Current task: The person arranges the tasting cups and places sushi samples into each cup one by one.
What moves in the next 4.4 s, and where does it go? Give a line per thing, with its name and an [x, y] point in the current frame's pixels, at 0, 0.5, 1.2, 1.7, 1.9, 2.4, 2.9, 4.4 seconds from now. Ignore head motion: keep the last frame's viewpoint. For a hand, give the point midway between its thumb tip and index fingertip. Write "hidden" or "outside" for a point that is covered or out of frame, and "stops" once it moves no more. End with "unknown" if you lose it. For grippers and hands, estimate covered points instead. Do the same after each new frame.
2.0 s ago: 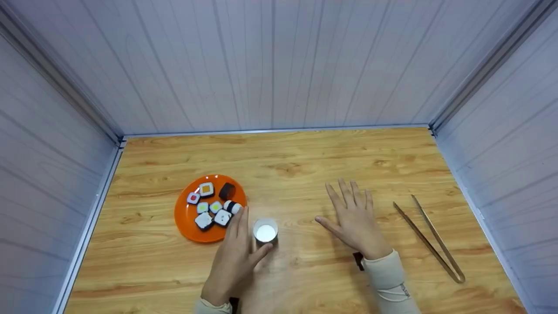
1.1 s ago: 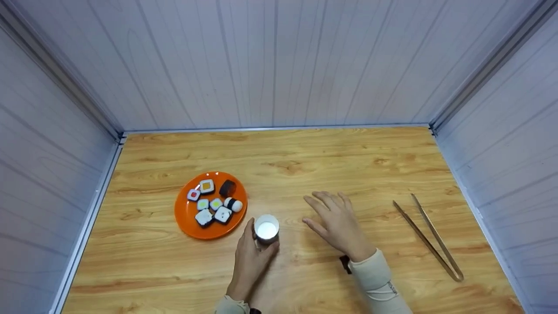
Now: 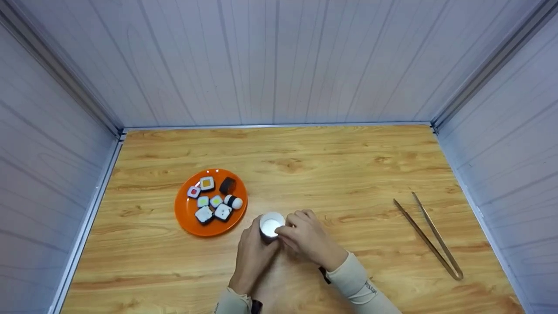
white paper tasting cup: [272, 226] [277, 224] [278, 223] [285, 188] [285, 172] [278, 171] stops
right hand: [275, 233] [281, 232] [277, 234] [284, 201] [283, 183] [279, 178] [280, 176] [279, 234]

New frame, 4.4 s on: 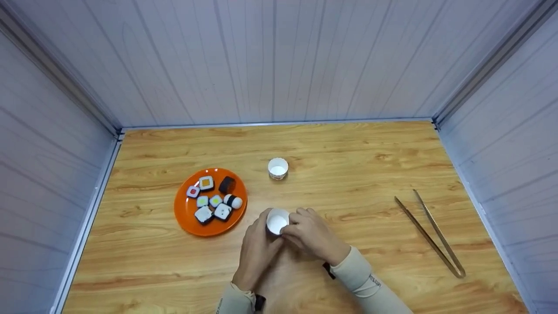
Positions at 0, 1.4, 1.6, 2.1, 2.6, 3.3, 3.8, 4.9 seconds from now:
white paper tasting cup: [278, 222] [313, 163] [310, 163] stops
white paper tasting cup: hidden [276, 225] [275, 225] [273, 224] [274, 224] [276, 226] [290, 204] [340, 165]
right hand: [279, 234] [310, 174] [308, 173] [307, 175] [281, 220] [281, 238] [292, 216] [338, 174]

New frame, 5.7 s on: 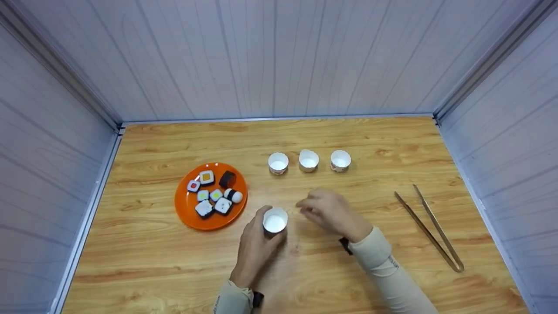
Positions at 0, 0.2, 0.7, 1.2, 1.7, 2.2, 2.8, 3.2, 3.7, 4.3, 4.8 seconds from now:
green paper tasting cup: [276, 222] [276, 222] [277, 222] [281, 216] [348, 165] [369, 160] stops
white paper tasting cup: hidden hidden hidden hidden [277, 223] [278, 223] [277, 223] [278, 223] [281, 223] [281, 224] [285, 202]
right hand: [296, 207] [284, 226] [283, 234] [285, 228] [345, 179] [367, 169] [362, 168] [335, 188] [284, 228] [285, 233] [286, 214]

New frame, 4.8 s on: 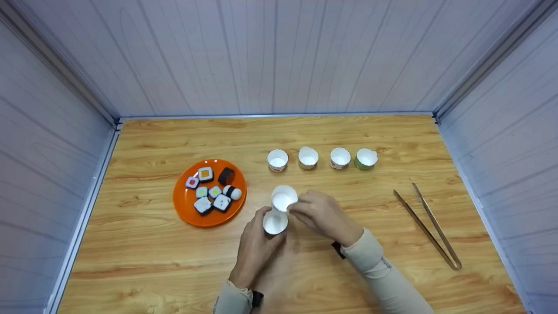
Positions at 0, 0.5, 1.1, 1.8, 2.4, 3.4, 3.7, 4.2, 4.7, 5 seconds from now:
white paper tasting cup: [276, 222] [271, 223] [271, 222] [274, 221] [276, 222] [313, 185] [314, 191] stops
right hand: [286, 211] [283, 201] [283, 201] [279, 225] [282, 230] [311, 199] [314, 201] [314, 199] [298, 210] [285, 228]

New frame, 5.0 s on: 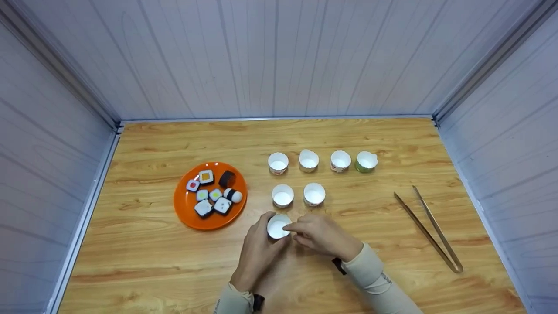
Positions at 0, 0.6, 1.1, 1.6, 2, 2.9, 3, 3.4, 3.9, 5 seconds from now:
pale green paper tasting cup: [279, 227] [281, 229] [281, 227] [317, 192] [344, 186] [343, 192] stops
green paper tasting cup: hidden hidden hidden [281, 229] [282, 229] [281, 229] [281, 229] [282, 229] [282, 229] [365, 182]
right hand: [286, 231] [288, 237] [287, 235] [319, 205] [343, 196] [344, 196] [339, 197] [297, 221] [288, 234] [365, 193]

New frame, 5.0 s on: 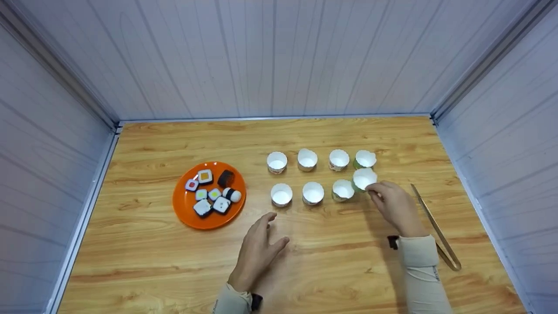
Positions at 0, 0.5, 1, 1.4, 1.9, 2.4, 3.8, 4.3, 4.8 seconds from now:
metal tongs: [435, 235] [435, 235] [435, 235] [435, 235] [435, 235] [435, 235] [423, 217] [425, 216] [421, 201]
left hand: [279, 223] [278, 224] [278, 223] [277, 225] [272, 227] [208, 212] [184, 217] stops
right hand: [363, 191] [368, 198] [370, 197] [363, 203] [355, 209] [366, 207] [422, 227] [425, 224] [419, 207]

